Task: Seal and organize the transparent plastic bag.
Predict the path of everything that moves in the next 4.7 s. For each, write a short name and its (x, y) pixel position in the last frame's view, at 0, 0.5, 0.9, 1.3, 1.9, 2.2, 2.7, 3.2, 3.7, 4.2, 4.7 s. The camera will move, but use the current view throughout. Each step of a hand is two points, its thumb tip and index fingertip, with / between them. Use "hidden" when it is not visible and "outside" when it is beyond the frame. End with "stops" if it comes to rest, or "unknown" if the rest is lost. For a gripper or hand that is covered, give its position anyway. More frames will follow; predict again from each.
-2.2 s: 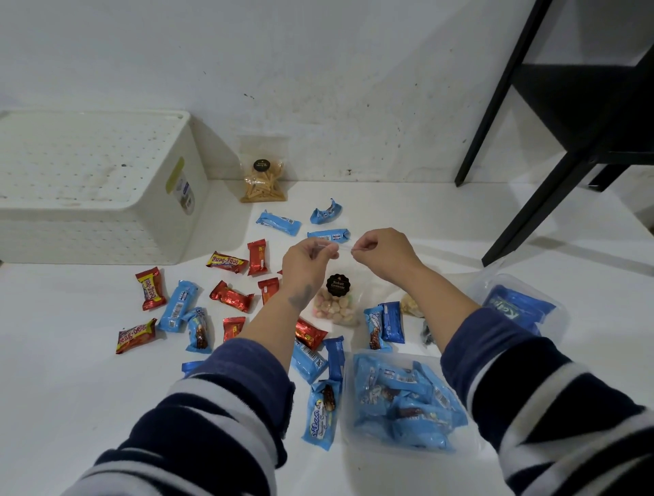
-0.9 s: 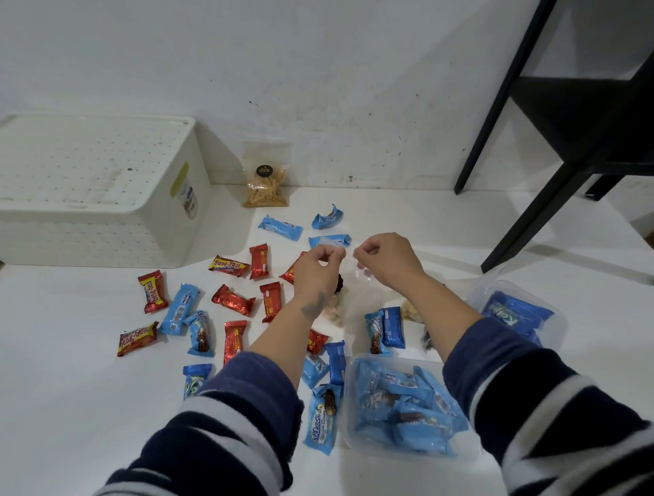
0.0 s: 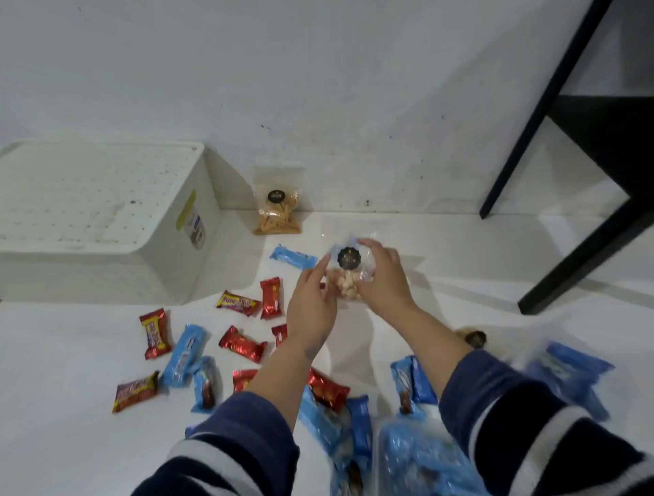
clear bag of pink and white candies: (349, 268) (317, 206) stops
clear bag of small yellow snacks: (471, 339) (471, 339) (471, 339) (471, 339) (474, 345) (468, 342) (400, 321) (339, 337) (338, 344) stops
left hand: (330, 281)/(328, 248) (309, 222)/(303, 196) (335, 247)/(336, 222) (430, 344)/(434, 309) (474, 367)/(469, 327) (459, 368)/(465, 296) (402, 334)/(390, 271) (352, 343)/(312, 291) (328, 291)/(319, 286) (329, 280)/(335, 288) (342, 289)/(345, 292)
right hand: (364, 278)/(357, 239) (325, 212)/(323, 183) (352, 236)/(351, 217) (474, 299)/(463, 276) (521, 313)/(530, 316) (522, 294)/(498, 293) (437, 279)/(418, 264) (378, 298)/(381, 296) (375, 296)/(369, 301) (374, 294)/(372, 303) (360, 293)/(359, 299)

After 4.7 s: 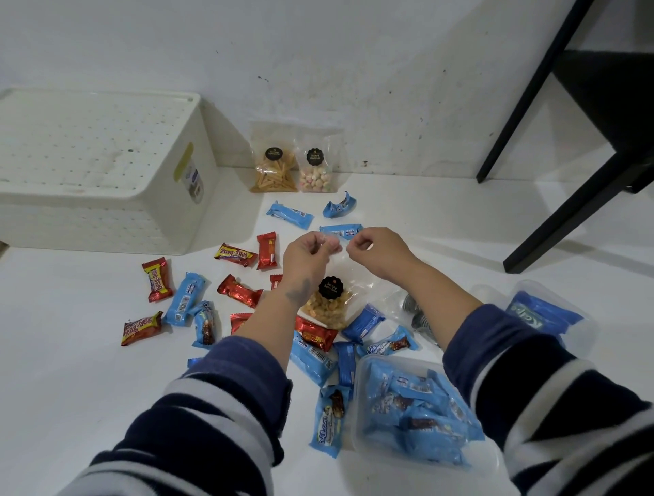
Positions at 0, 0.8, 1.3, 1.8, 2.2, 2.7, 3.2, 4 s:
clear bag of small yellow snacks: (330, 295) (332, 293) (336, 294) (338, 294) (334, 282) (347, 187) (357, 162) (367, 173)
clear bag of dark cookies: (418, 317) (418, 317) (418, 317) (418, 317) (418, 317) (418, 317) (418, 317) (451, 308)
left hand: (334, 241)/(336, 243) (332, 236)/(333, 241) (333, 229)/(337, 252) (337, 241)/(341, 249) (324, 292)/(320, 242) (343, 203)/(327, 160) (351, 192)/(340, 154) (363, 290)/(357, 270)
right hand: (351, 245)/(350, 250) (370, 253)/(356, 250) (370, 246)/(348, 246) (360, 240)/(358, 251) (352, 249)/(360, 234) (366, 187)/(362, 152) (372, 165)/(370, 141) (378, 307)/(388, 283)

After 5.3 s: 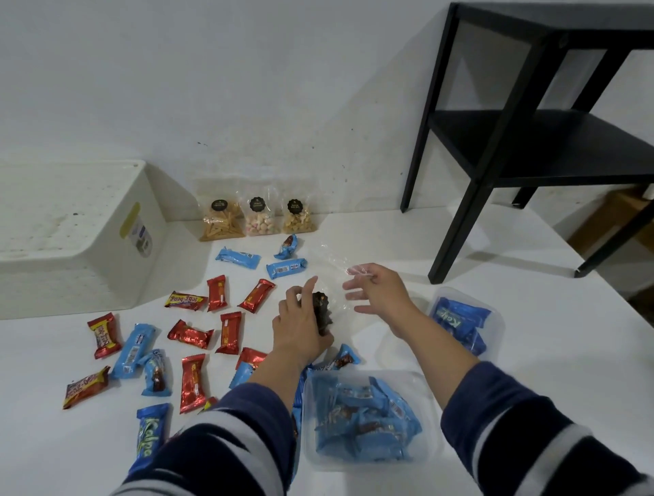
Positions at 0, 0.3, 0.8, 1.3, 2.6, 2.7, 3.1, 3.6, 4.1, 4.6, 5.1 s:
clear bag of dark cookies: (326, 308) (327, 306) (329, 301) (328, 302) (336, 302) (334, 302) (335, 302) (344, 295) (343, 296) (344, 286) (344, 237)
left hand: (329, 332)/(311, 276) (331, 329)/(308, 278) (321, 264)/(297, 248) (320, 246)/(324, 252) (337, 250)/(339, 252) (332, 248)/(334, 251) (330, 247)/(328, 250) (335, 245)/(344, 251) (338, 253)/(344, 258) (324, 304)/(327, 276) (329, 253)/(329, 227)
right hand: (356, 276)/(347, 274) (367, 271)/(365, 274) (360, 267)/(355, 269) (367, 262)/(366, 267) (357, 258)/(350, 259) (372, 258)/(353, 259) (371, 255)/(355, 254) (355, 250)/(352, 254) (363, 247)/(351, 251) (353, 260)/(372, 233) (354, 251)/(350, 219)

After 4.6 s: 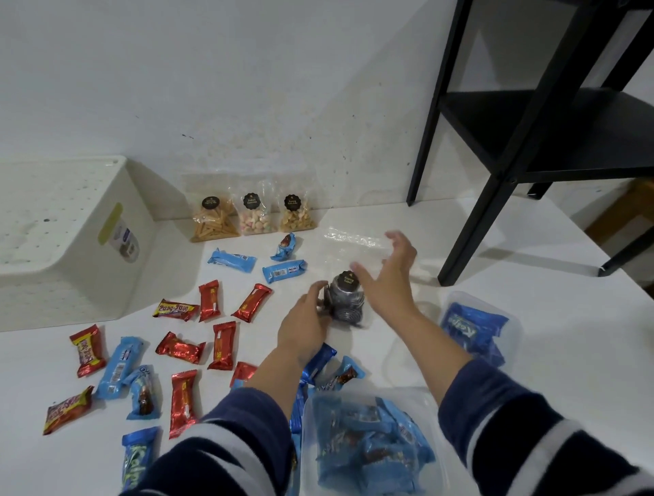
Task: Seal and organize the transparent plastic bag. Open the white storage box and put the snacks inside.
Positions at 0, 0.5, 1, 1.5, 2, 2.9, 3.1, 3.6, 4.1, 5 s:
clear bag of dark cookies: (346, 292) (346, 236) (333, 209) stops
white perforated box lid: (39, 212) (39, 212) (39, 212) (39, 212) (39, 212) (5, 224) outside outside outside outside
left hand: (325, 313)/(328, 282) (330, 255)/(329, 226) (324, 228)/(325, 211) (252, 224)/(256, 211) outside outside outside outside outside outside
right hand: (356, 266)/(377, 236) (357, 252)/(353, 217) (340, 222)/(336, 191) (284, 225)/(286, 214) (26, 265)/(59, 237) (29, 215)/(98, 189) (26, 210)/(99, 188) outside/(10, 195) outside outside

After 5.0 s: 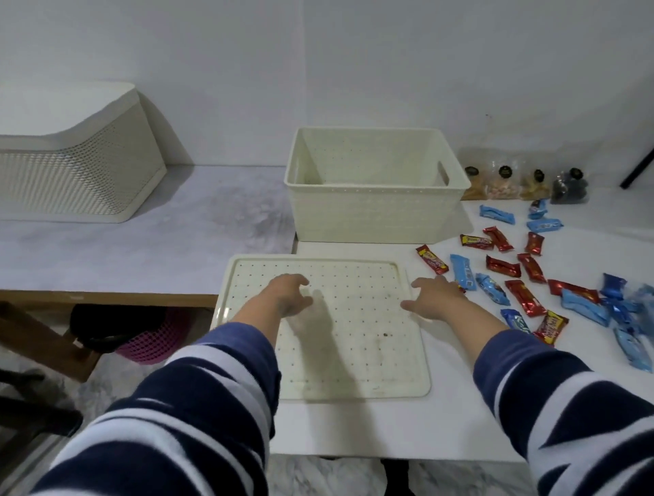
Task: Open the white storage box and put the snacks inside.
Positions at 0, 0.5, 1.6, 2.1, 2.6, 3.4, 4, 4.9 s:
clear bag of pink and white candies: (504, 180) (504, 180) (496, 182) (523, 126) (449, 136) (364, 182) (364, 181) (358, 180)
clear bag of orange snack sticks: (472, 182) (472, 182) (468, 184) (488, 127) (385, 132) (330, 185) (332, 186) (318, 185)
left hand: (311, 297)/(305, 280) (469, 243)/(463, 234) (477, 191)/(463, 164) (497, 132)/(488, 97) (394, 141)/(375, 97) (330, 182)/(320, 158) (335, 169)/(331, 167) (530, 172)/(527, 161)
right hand: (399, 301)/(415, 281) (516, 256)/(523, 246) (510, 185)/(511, 157) (547, 123)/(550, 93) (475, 132)/(475, 95) (380, 167)/(372, 151) (379, 171)/(376, 155) (578, 193)/(574, 180)

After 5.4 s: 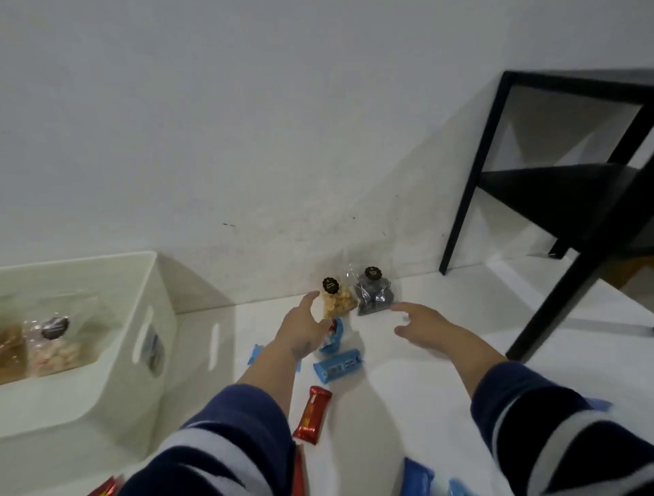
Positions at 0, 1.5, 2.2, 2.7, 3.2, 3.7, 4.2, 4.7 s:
clear bag of small yellow snacks: (335, 295) (50, 310) (15, 358) (101, 331) (63, 346) (53, 353) (53, 353) hidden
clear bag of dark cookies: (373, 288) (186, 299) (89, 333) (143, 320) (118, 328) (125, 326) (125, 326) hidden
left hand: (330, 316)/(319, 290) (11, 351)/outside outside (63, 342)/(60, 286) (10, 335)/(25, 285) (79, 420)/(114, 375) outside outside
right hand: (395, 329)/(389, 305) (171, 317)/(203, 238) (65, 331)/(91, 295) (128, 316)/(145, 280) (88, 307)/(109, 283) (124, 456)/(158, 403) outside outside

